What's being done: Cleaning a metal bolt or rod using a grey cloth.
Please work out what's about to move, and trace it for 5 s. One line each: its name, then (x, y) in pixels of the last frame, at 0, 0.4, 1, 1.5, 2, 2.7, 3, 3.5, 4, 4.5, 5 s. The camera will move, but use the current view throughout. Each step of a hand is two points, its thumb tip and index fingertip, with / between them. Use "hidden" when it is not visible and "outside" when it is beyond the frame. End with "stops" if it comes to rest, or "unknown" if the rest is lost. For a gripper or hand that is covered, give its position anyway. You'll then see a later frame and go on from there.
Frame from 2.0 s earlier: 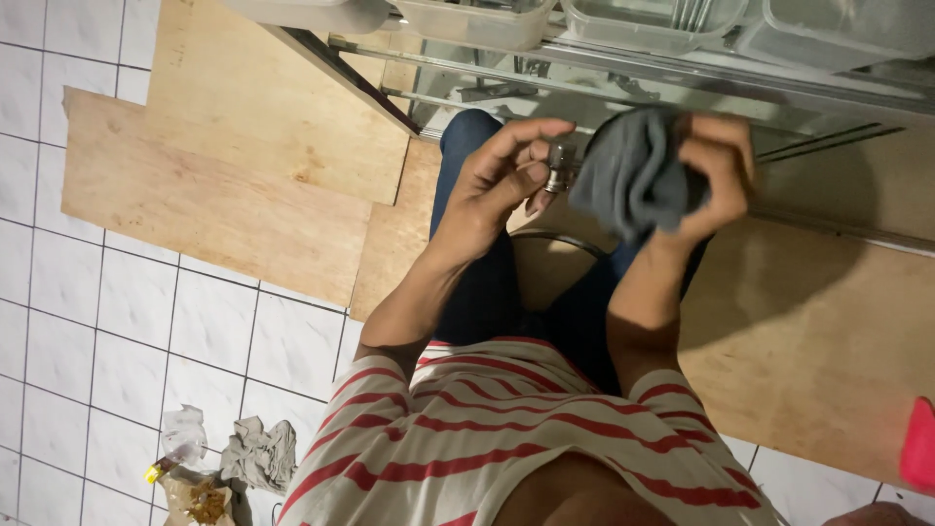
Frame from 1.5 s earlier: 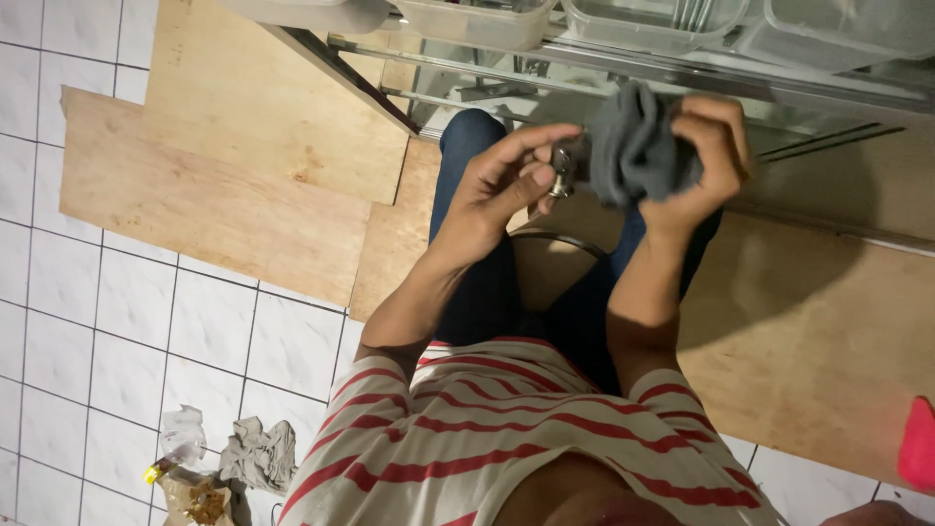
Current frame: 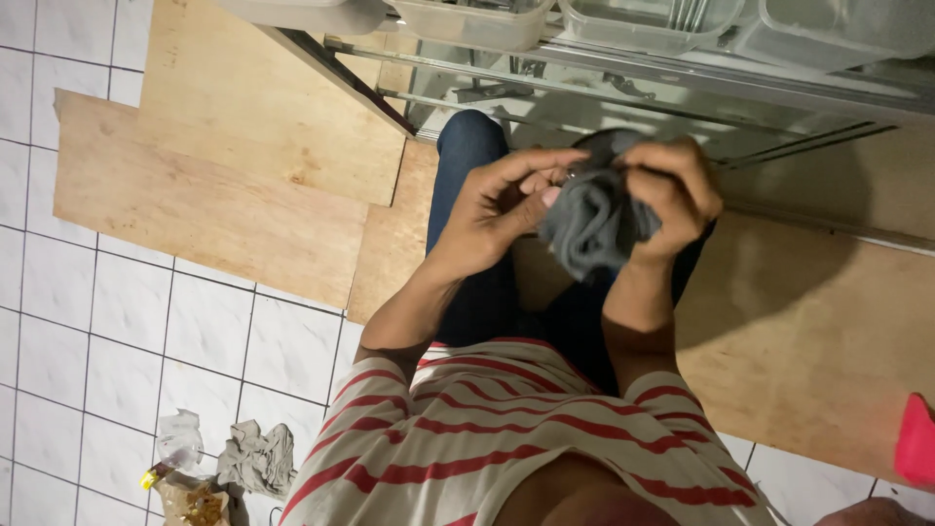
grey cloth with yellow part: (596, 219) (620, 218) (627, 224) (651, 149) (629, 137) (641, 166) (631, 206) (699, 221) (686, 238) (709, 225) (707, 202)
short thick shiny metal bolt: (567, 177) (563, 169) (573, 176) (557, 173) (563, 188) (566, 177) (576, 181) (617, 200) (635, 211) (639, 206) (637, 230)
left hand: (560, 199)/(577, 160) (554, 193)/(565, 152) (564, 196)/(580, 159) (550, 176)/(569, 133) (555, 190)/(571, 146) (559, 199)/(571, 148) (570, 198)/(583, 158) (603, 196)/(634, 169) (631, 211)/(660, 180) (629, 204)/(648, 173) (626, 220)/(648, 197)
right hand: (598, 177)/(626, 182) (639, 170)/(663, 176) (631, 179)/(664, 185) (661, 123)/(687, 124) (632, 123)/(661, 125) (649, 140)/(676, 137) (651, 169)/(670, 174) (718, 194)/(744, 194) (728, 207)/(734, 211) (725, 211)/(756, 201) (733, 202)/(741, 196)

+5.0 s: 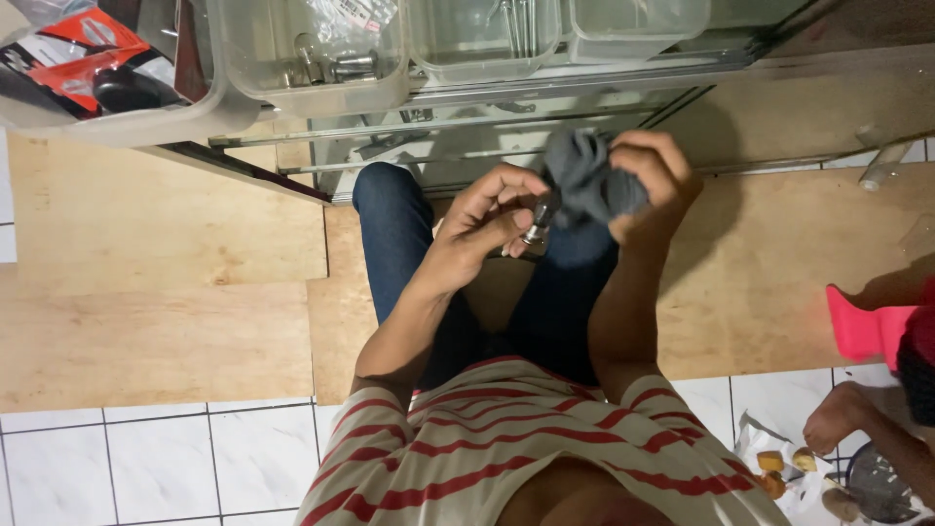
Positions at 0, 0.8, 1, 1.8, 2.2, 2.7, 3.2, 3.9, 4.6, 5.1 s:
grey cloth with yellow part: (590, 178) (572, 214) (549, 249) (580, 196) (560, 195) (541, 244) (540, 254) (574, 188) (544, 253) (536, 250)
short thick shiny metal bolt: (539, 221) (514, 211) (520, 216) (512, 210) (513, 218) (521, 208) (524, 208) (508, 218) (512, 208) (514, 201)
left hand: (527, 215)/(539, 189) (509, 213)/(522, 184) (511, 216)/(522, 185) (510, 218)/(520, 188) (509, 218)/(527, 191) (510, 218)/(525, 195) (516, 221)/(526, 195) (505, 220)/(519, 195) (513, 218)/(521, 188) (509, 219)/(513, 185)
right hand: (611, 172)/(615, 165) (578, 180)/(598, 177) (553, 199)/(575, 198) (599, 176)/(607, 169) (562, 182)/(577, 176) (536, 205)/(555, 202) (533, 214)/(558, 211) (573, 176)/(586, 172) (546, 196)/(571, 193) (542, 206)/(569, 206)

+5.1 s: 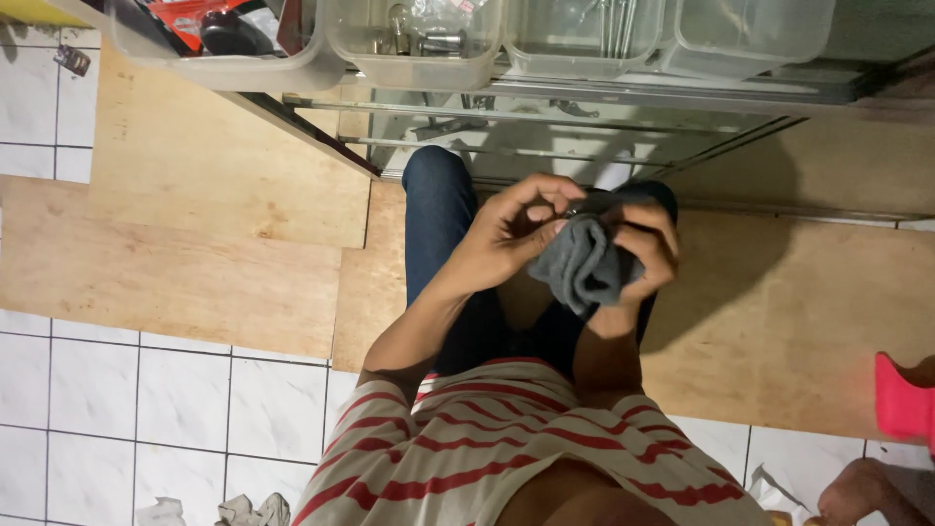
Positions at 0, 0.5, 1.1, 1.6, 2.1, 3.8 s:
grey cloth with yellow part: (584, 262) (579, 272) (576, 272) (600, 251) (598, 226) (532, 153)
short thick shiny metal bolt: (574, 209) (561, 211) (568, 208) (549, 209) (555, 207) hidden
left hand: (565, 225)/(576, 193) (556, 204)/(577, 181) (561, 221)/(576, 187) (547, 202)/(568, 175) (559, 228)/(565, 192) unknown
right hand: (599, 218)/(627, 224) (590, 220)/(617, 223) (586, 230)/(606, 231) (613, 207)/(625, 208) (622, 198)/(631, 198) (556, 149)/(558, 137)

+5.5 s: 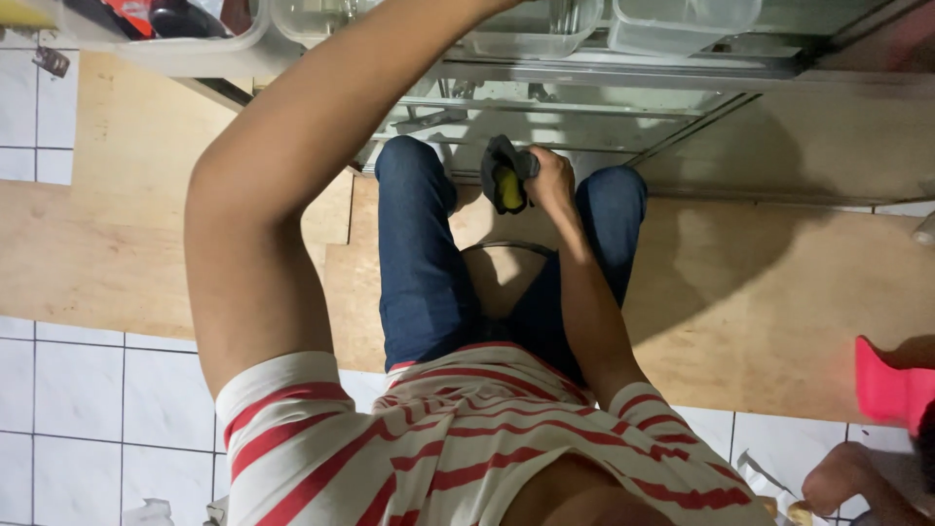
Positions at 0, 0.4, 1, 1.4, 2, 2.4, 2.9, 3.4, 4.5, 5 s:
grey cloth with yellow part: (507, 172) (505, 170) (539, 150) (506, 147) (480, 142) (487, 137) (450, 157) (483, 157) (452, 143) (466, 159)
long thin silver bolt: hidden hidden (478, 176) (492, 173) (492, 167) (513, 170) (537, 129) (520, 176) (499, 171) (503, 181)
right hand: (526, 171)/(522, 155) (524, 164)/(523, 149) (547, 169)/(542, 147) (507, 179)/(504, 152) (480, 197)/(491, 179) (499, 183)/(502, 176) (542, 144)/(533, 146) (523, 175)/(516, 169) (514, 181)/(509, 182) (512, 185)/(509, 186)

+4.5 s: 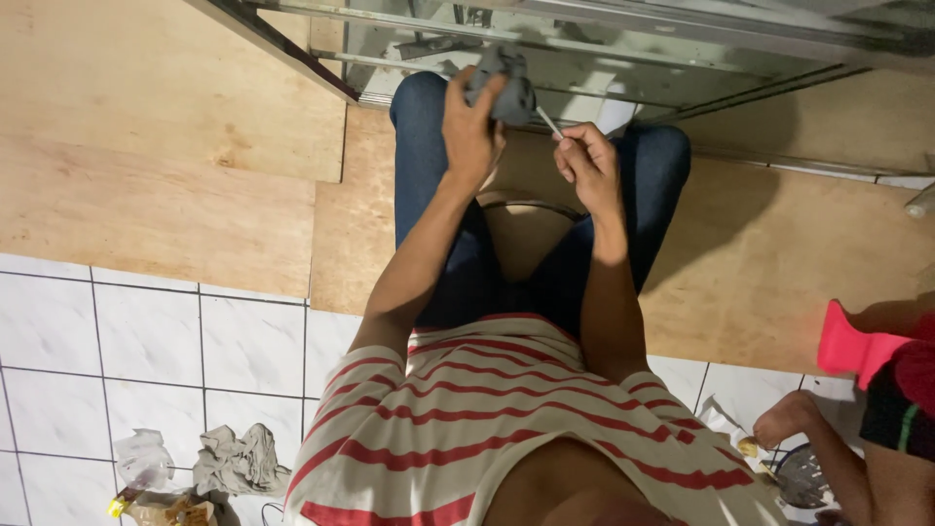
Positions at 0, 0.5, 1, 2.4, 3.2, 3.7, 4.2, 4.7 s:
grey cloth with yellow part: (504, 86) (519, 108) (519, 104) (548, 149) (501, 99) (509, 112) (530, 125) (544, 137)
long thin silver bolt: (551, 124) (553, 137) (553, 136) hidden (547, 136) (551, 143) (561, 148) (577, 149)
left hand: (501, 131)/(511, 85) (507, 138)/(523, 103) (510, 140)/(526, 100) (519, 164)/(544, 134) (499, 140)/(508, 95) (502, 147)/(517, 105) (514, 154)/(536, 121) (520, 164)/(548, 131)
right hand: (567, 138)/(561, 139) (563, 142)/(559, 144) (562, 143)/(559, 141) (562, 138)/(555, 139) (553, 147)/(554, 144) (549, 148)/(554, 145) (555, 149)/(559, 148) (566, 146)/(558, 145)

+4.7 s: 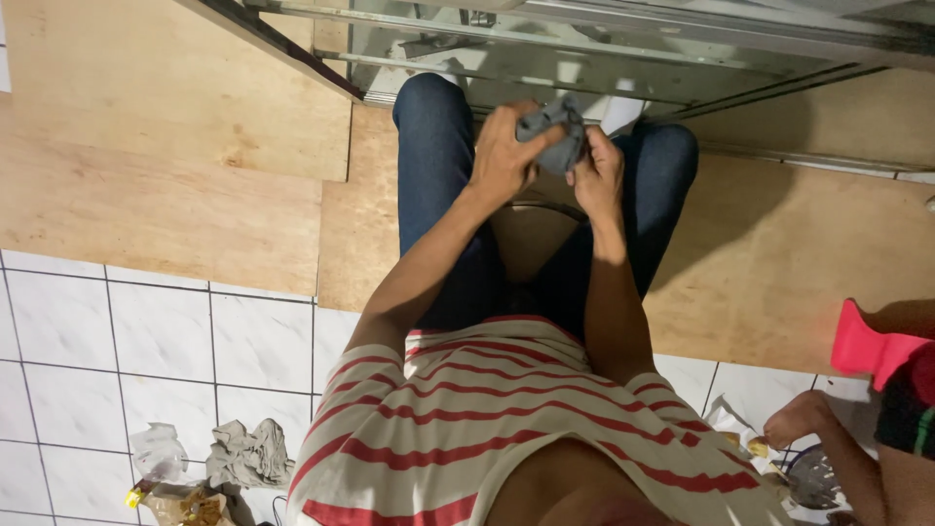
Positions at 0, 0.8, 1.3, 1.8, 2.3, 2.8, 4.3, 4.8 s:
grey cloth with yellow part: (554, 134) (523, 120) (552, 150) (527, 162) (523, 143) (512, 115) (556, 180) (560, 193)
long thin silver bolt: (588, 147) (627, 149) (603, 185) (597, 137) (575, 150) (604, 154) hidden hidden
left hand: (529, 162)/(557, 129) (527, 162)/(520, 111) (543, 188)/(553, 135) (536, 175)/(522, 126) (539, 185)/(487, 121) (511, 153)/(527, 134) (548, 200)/(549, 166) (520, 191)/(539, 180)
right hand: (576, 144)/(568, 142) (648, 164)/(644, 166) (613, 178)/(606, 181) (602, 143)/(596, 143) (583, 156)/(580, 155) (623, 175)/(605, 186) (598, 180)/(588, 163) (591, 183)/(597, 162)

